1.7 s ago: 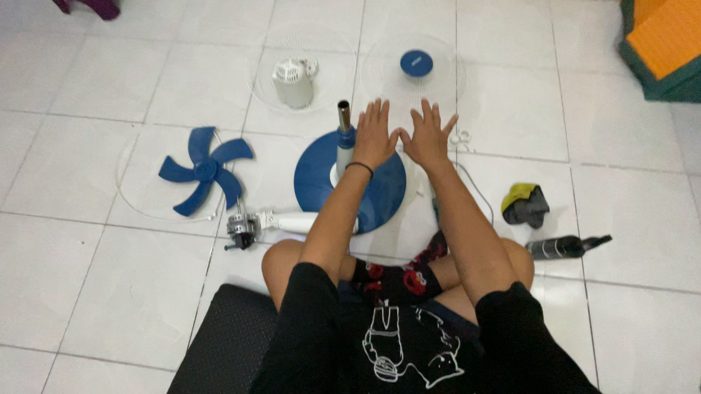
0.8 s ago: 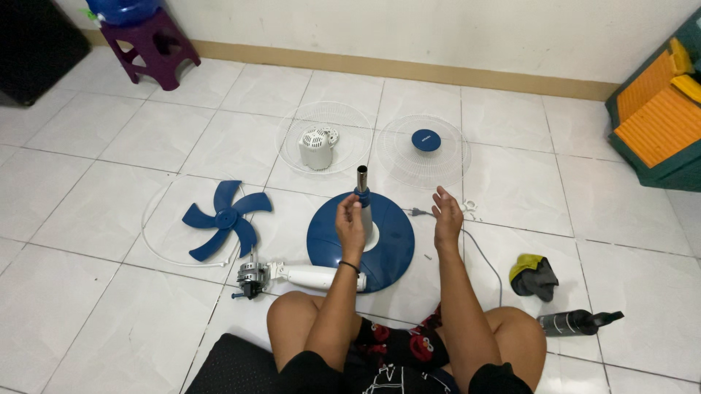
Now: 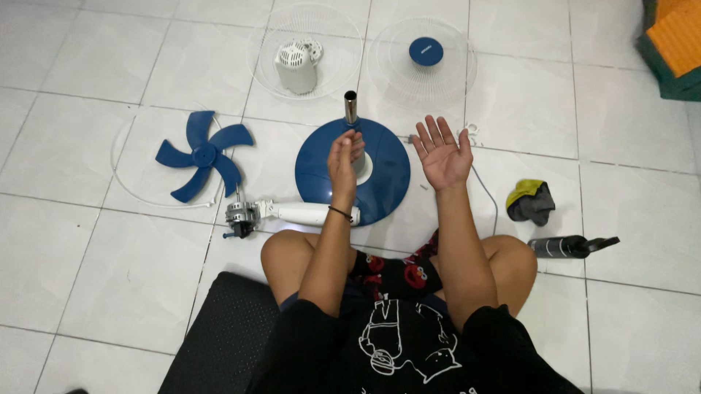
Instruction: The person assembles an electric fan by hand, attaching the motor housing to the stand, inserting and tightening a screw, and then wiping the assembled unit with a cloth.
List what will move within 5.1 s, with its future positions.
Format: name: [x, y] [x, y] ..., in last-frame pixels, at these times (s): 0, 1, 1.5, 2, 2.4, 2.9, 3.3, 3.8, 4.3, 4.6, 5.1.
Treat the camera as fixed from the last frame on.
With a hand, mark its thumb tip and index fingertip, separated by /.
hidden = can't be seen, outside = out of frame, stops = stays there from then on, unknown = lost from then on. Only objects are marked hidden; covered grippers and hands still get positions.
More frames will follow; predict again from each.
white fan motor housing with control panel: [294, 213] [294, 213] [297, 224] [298, 227] [301, 219] [306, 221] [305, 223] [309, 216] [288, 220] [281, 224] [268, 221]
gray power cord with plug: [495, 213] [495, 213] [495, 213] [495, 213] [479, 241] [480, 228] [471, 214] [474, 243] stops
left hand: [346, 139]/[353, 132] [364, 145]/[353, 126] [321, 241]/[319, 212] [319, 238]/[324, 221] [318, 233]/[316, 205] [320, 234]/[325, 213] [323, 234]/[327, 218] [331, 234]/[319, 203] [251, 264]/[242, 260] [257, 266]/[251, 260] [273, 232]/[268, 219]
right hand: [466, 129]/[439, 120] [419, 179]/[411, 178] [395, 234]/[400, 227] [369, 272]/[378, 274] [370, 272]/[376, 275] [475, 229]/[479, 228] [468, 217]/[469, 209] [450, 214]/[450, 207] [316, 246]/[304, 212] [311, 245]/[304, 219] [312, 252]/[311, 222]

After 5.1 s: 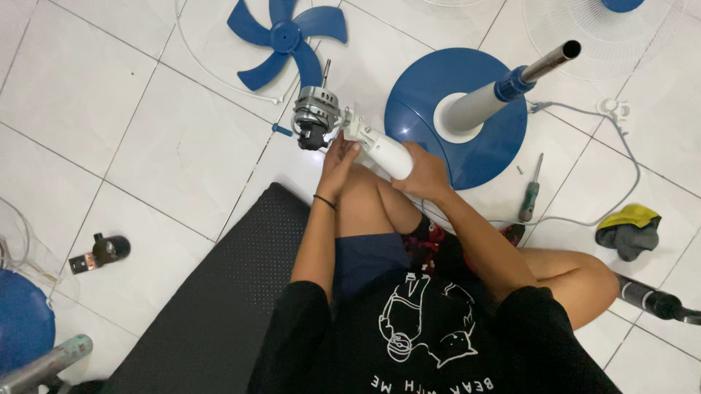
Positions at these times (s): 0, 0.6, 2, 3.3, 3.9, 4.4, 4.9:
white fan motor housing with control panel: [364, 138] [393, 151] [371, 175] [351, 199] [380, 169] [381, 150] [376, 144]
left hand: [358, 146]/[353, 127] [375, 124]/[377, 109] [346, 148]/[344, 146] [316, 188]/[310, 174] [347, 146]/[359, 148] [351, 133]/[360, 136] [311, 138]/[311, 134]
right hand: [393, 181]/[401, 146] [417, 215]/[422, 162] [506, 198]/[511, 189] [450, 207]/[453, 180] [429, 191]/[455, 165] [431, 161]/[448, 135] [448, 149]/[452, 135]

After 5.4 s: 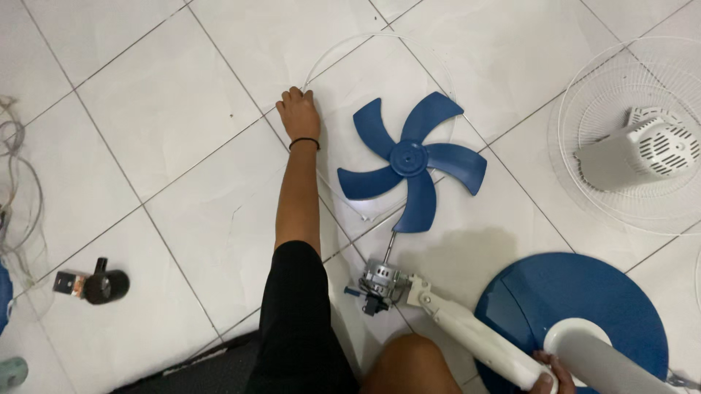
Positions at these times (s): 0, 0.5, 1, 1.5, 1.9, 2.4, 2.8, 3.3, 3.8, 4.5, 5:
white fan motor housing with control panel: [455, 320] [457, 316] [461, 317] [455, 331] [476, 355] [476, 355] [476, 355] [476, 355] [476, 355] [471, 348] outside
long metal screw: hidden hidden hidden hidden [519, 385] [512, 391] [522, 390] outside outside outside outside
left hand: [305, 103]/[310, 99] [306, 90]/[308, 91] [323, 94]/[323, 96] [514, 350]/[512, 342] [513, 374]/[514, 368] [506, 383]/[504, 376] [518, 384]/[514, 379] outside [491, 343]/[478, 335] [444, 283]/[450, 281] [465, 382]/[502, 383]
right hand: [552, 363]/[556, 348] [548, 356]/[554, 335] [545, 364]/[549, 347] [538, 339]/[544, 329] outside outside outside/[530, 392] [525, 392]/[517, 385] [536, 390]/[528, 392] outside outside

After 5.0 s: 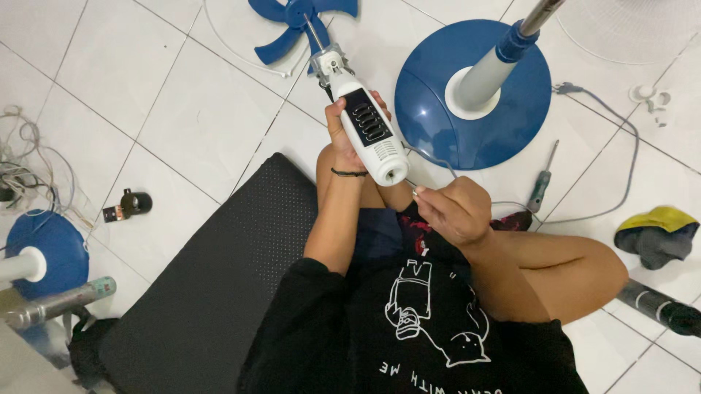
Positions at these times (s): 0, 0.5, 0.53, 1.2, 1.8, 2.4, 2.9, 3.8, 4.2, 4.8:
white fan motor housing with control panel: [359, 114] [372, 121] [373, 120] [374, 117] [375, 118] [369, 120] [382, 80] [380, 23] [379, 29] [378, 33]
long metal screw: [412, 186] [422, 192] [423, 193] [429, 198] [423, 192] [462, 193] [454, 164] [442, 114] [426, 118] [417, 117]
left hand: [341, 100]/[374, 95] [352, 104]/[387, 99] [352, 103]/[388, 99] [357, 98]/[388, 93] [355, 94]/[390, 89] [346, 96]/[382, 85] [345, 45]/[378, 37] outside outside outside
right hand: [415, 191]/[419, 186] [416, 203]/[411, 195] [417, 203]/[411, 196] [418, 202]/[417, 192] [427, 203]/[421, 193] [467, 190]/[451, 188] [473, 165]/[468, 158] [439, 121]/[446, 112] [426, 131]/[433, 118] [416, 131]/[423, 120]

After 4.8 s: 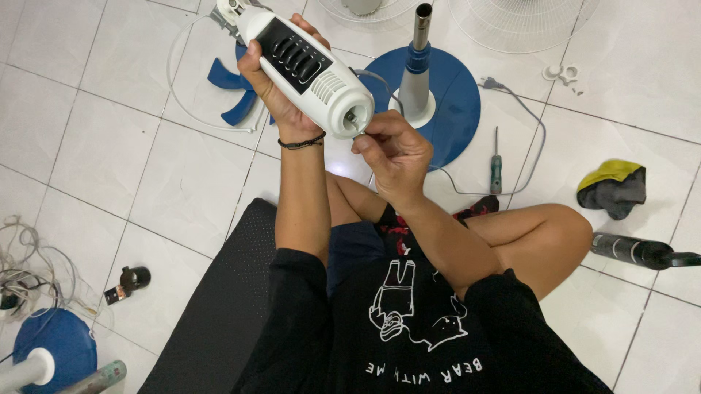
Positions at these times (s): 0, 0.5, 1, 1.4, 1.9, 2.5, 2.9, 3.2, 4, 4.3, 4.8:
white fan motor housing with control panel: [291, 53] [295, 49] [299, 58] [318, 79] [322, 88] [325, 90] [328, 93] [323, 94] [304, 106] [303, 105] [298, 111]
long metal screw: [358, 128] [359, 126] [350, 123] [349, 131] [352, 130] [349, 132] [358, 136] [354, 136] [337, 144] [338, 141] [333, 148]
left hand: [249, 46]/[298, 19] [255, 41]/[300, 15] [267, 49]/[306, 25] [293, 72]/[322, 55] [299, 83]/[327, 68] [303, 84]/[329, 71] [307, 89]/[338, 75] [299, 91]/[328, 74] [281, 105]/[309, 85] [281, 106]/[308, 86] [277, 110]/[302, 89]
right hand: [359, 140]/[364, 130] [358, 134]/[365, 124] [350, 132]/[357, 119] [352, 137]/[357, 127] [354, 137]/[358, 127] [361, 132]/[352, 129] [364, 136]/[357, 134] [354, 140]/[350, 134] [344, 142]/[336, 151] [338, 148]/[340, 145] [335, 147]/[331, 155]

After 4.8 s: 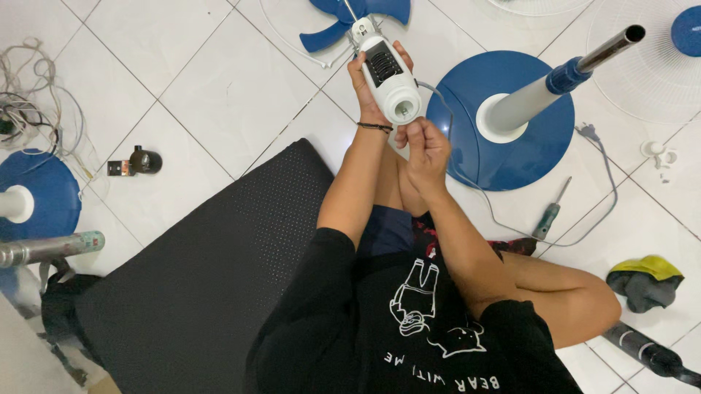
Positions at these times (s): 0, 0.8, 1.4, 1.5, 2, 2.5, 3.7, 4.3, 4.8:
white fan motor housing with control panel: [381, 66] [380, 69] [380, 71] [381, 70] [380, 72] [379, 75] stops
long metal screw: [409, 124] [407, 133] [409, 134] [409, 136] [409, 137] [411, 141] hidden [445, 165] [416, 147]
left hand: [361, 55]/[396, 44] [359, 56]/[393, 44] [359, 59]/[392, 48] [360, 59]/[393, 48] [358, 60]/[391, 49] [358, 60]/[392, 51] stops
right hand: [412, 125]/[402, 130] [415, 132]/[400, 143] [414, 136]/[401, 139] [419, 136]/[400, 141] [414, 139]/[404, 137] [418, 141]/[407, 139] [414, 149]/[421, 136] [433, 152]/[450, 139] [423, 149]/[410, 143]

